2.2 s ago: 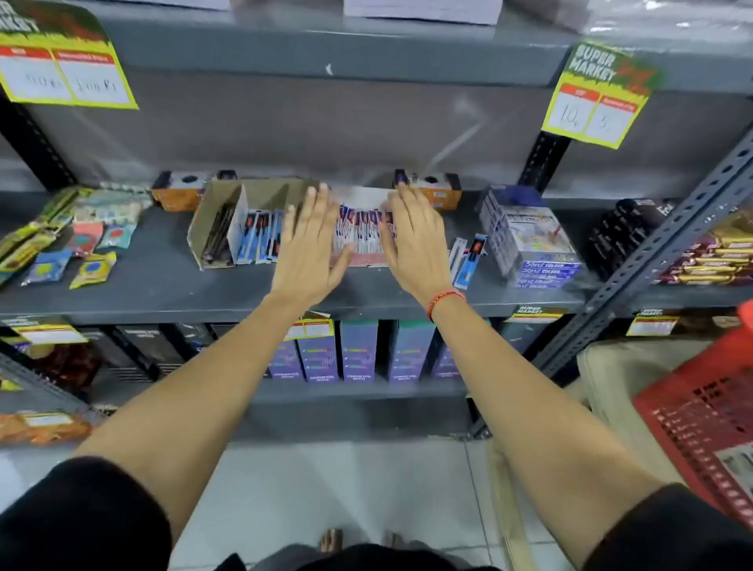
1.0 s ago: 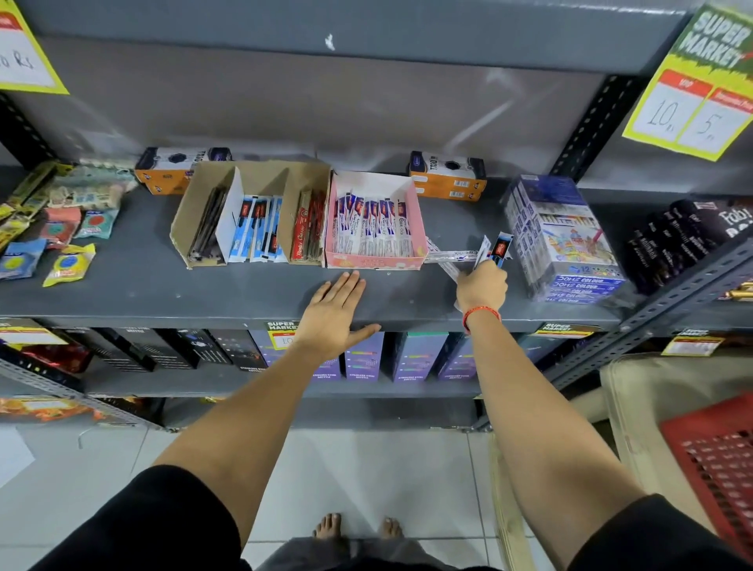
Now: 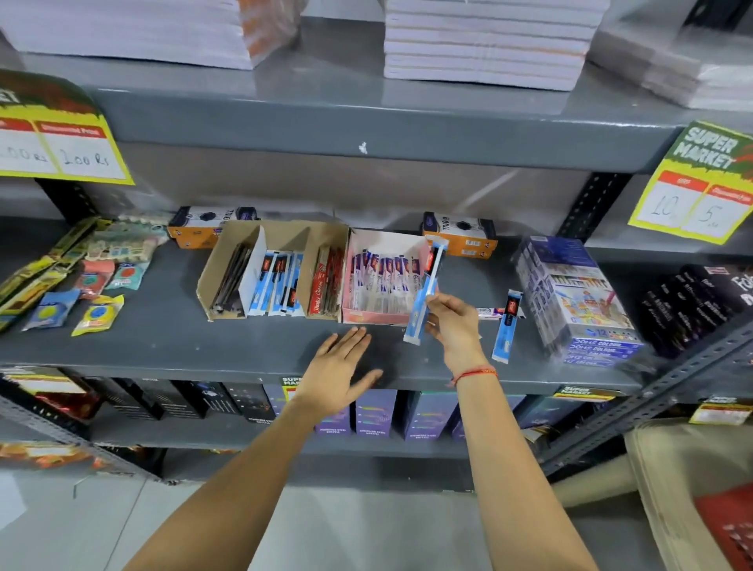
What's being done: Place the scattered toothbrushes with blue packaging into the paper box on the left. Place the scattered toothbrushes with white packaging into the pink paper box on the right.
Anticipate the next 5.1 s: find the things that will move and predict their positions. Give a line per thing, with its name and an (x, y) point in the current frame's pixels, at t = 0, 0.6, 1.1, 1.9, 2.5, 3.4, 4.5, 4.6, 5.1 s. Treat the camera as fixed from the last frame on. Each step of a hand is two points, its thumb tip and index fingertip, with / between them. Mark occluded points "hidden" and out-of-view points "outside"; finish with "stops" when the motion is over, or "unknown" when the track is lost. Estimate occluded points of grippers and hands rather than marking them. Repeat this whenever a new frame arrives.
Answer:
toothbrush in blue packaging: (425, 292) (262, 264) (276, 279) (276, 289) (266, 228) (267, 280) stops
left hand: (381, 365)/(365, 338) (266, 348)/(265, 334) (265, 351)/(267, 334) (266, 351)/(266, 334) (263, 351)/(266, 335) (262, 353)/(267, 336) (290, 348)/(282, 337) stops
right hand: (428, 302)/(427, 300) (270, 263)/(263, 269) (278, 257)/(275, 265) (289, 279)/(288, 286) (264, 218)/(267, 213) (277, 274)/(279, 271) (448, 302)/(454, 308) (473, 304)/(489, 313) (510, 327)/(517, 325)

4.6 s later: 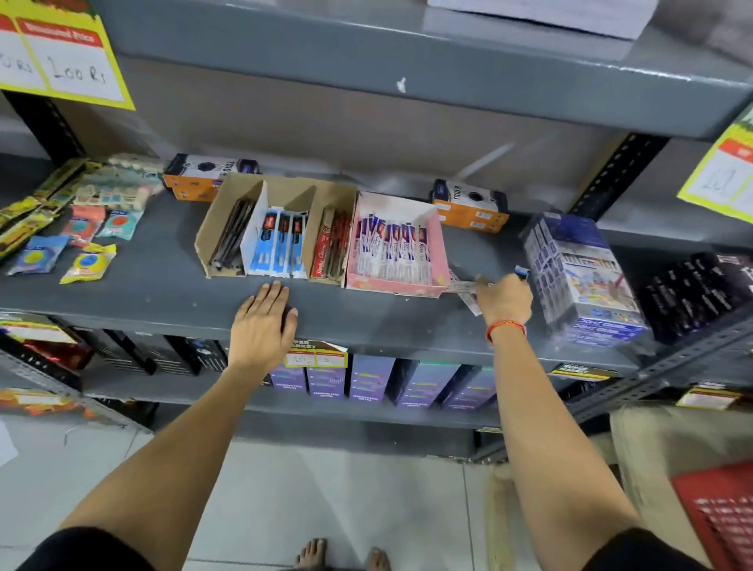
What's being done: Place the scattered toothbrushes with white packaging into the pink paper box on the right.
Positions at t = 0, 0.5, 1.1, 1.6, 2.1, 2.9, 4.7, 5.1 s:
toothbrush in blue packaging: (519, 280) (515, 288) (521, 287) (364, 231) (305, 238) (289, 233) (294, 241) (294, 241)
toothbrush in white packaging: (466, 286) (466, 286) (466, 286) (466, 286) (466, 286) (466, 286) (491, 269) (414, 262)
right hand: (480, 277)/(495, 288) (515, 303)/(522, 302) (513, 286)/(521, 297) (368, 235)/(371, 237) (313, 251)/(312, 244) (289, 229)/(288, 226) (490, 263)/(491, 266) (416, 268)/(417, 263)

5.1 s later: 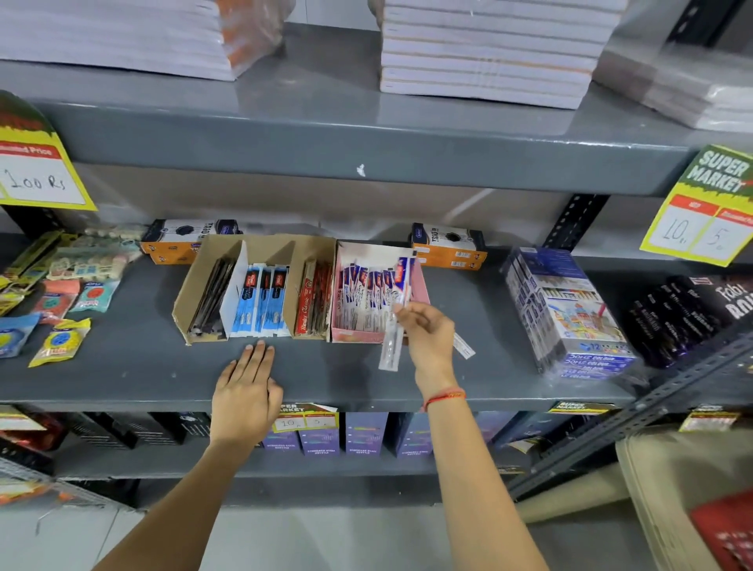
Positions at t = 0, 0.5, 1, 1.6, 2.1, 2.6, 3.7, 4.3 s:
toothbrush in white packaging: (397, 313) (404, 288) (382, 292) hidden hidden hidden hidden hidden
toothbrush in white packaging: (459, 343) (459, 343) (459, 343) (459, 343) (448, 343) (465, 312) (393, 293) (399, 297)
left hand: (270, 382)/(265, 363) (271, 380)/(265, 362) (270, 379)/(266, 363) (270, 377)/(266, 361) (271, 378)/(266, 361) (270, 379)/(264, 362) (271, 379)/(266, 362) (274, 366)/(271, 350)
right hand: (400, 318)/(400, 314) (406, 295)/(400, 290) (374, 296)/(374, 297) (437, 282)/(430, 285) (435, 333)/(450, 335) (467, 321)/(469, 325) (394, 301)/(398, 298) (388, 304)/(392, 303)

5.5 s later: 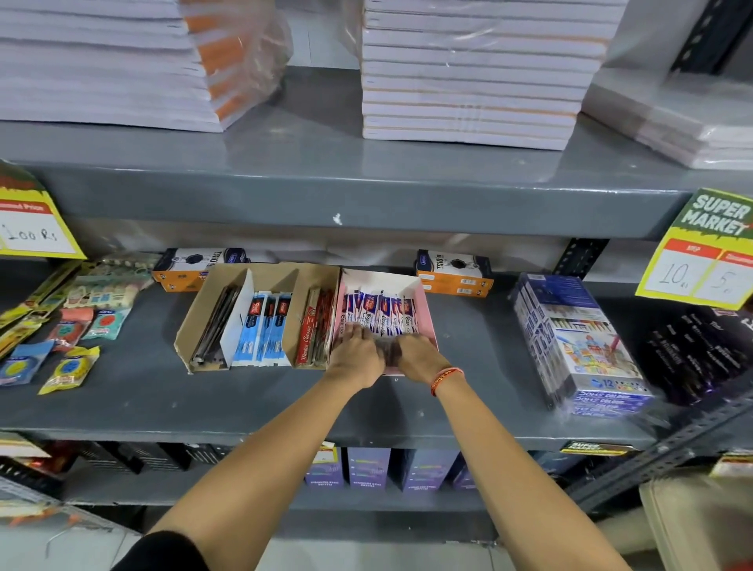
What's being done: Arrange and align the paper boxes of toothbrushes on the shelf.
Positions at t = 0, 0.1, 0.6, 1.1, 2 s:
left hand: (375, 345)/(362, 323) (377, 342)/(371, 318) (239, 390)/(251, 362) (243, 389)/(252, 353) (225, 395)/(250, 378)
right hand: (389, 352)/(393, 349) (402, 348)/(398, 345) (308, 401)/(281, 376) (280, 396)/(272, 363) (272, 395)/(274, 387)

